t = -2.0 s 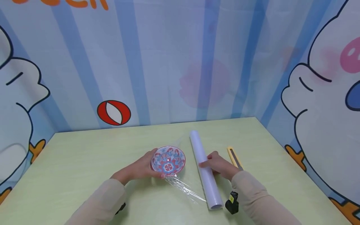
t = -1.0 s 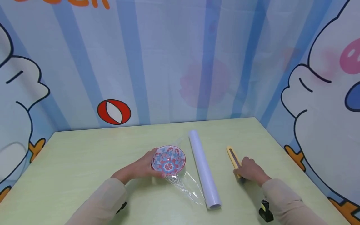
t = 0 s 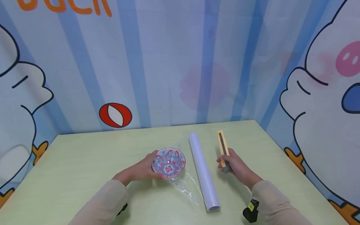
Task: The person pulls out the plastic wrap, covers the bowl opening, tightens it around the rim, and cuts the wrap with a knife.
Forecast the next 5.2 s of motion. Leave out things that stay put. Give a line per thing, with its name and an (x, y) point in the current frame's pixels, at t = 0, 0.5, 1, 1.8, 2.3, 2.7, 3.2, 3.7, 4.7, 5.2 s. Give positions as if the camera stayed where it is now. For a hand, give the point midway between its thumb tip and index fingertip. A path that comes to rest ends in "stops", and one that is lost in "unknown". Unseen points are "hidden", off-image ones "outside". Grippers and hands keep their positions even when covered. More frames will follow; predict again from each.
yellow utility knife: (224, 151) (213, 152) (215, 153) (213, 151) (212, 152) (214, 152) (214, 154) (216, 156) (196, 153) (195, 154)
right hand: (218, 150) (209, 152) (210, 150) (208, 148) (208, 146) (209, 145) (208, 144) (209, 144) (193, 147) (192, 147)

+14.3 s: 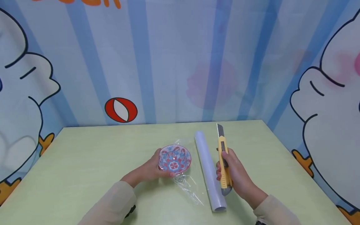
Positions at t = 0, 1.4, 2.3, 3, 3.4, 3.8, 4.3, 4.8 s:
yellow utility knife: (224, 162) (238, 163) (236, 163) (238, 164) stops
right hand: (217, 148) (228, 152) (232, 157) (203, 138) (184, 139) (184, 142) (185, 149) (186, 155)

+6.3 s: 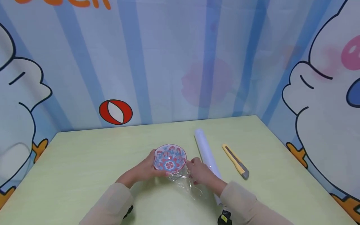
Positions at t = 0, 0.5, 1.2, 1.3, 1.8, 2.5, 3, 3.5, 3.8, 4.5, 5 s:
clear plastic wrap sheet: (183, 178) (176, 176) (177, 173) (177, 173) (176, 172) (176, 172) (175, 170) (174, 170) (174, 170) (174, 170) (172, 165)
right hand: (186, 161) (183, 175) (185, 167) (186, 168) (182, 170) (186, 160) (183, 156) (182, 158) (181, 159) (184, 160) (176, 165)

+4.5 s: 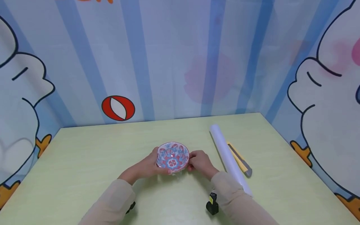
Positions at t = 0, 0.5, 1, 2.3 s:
right hand: (186, 158) (178, 162) (182, 161) (189, 161)

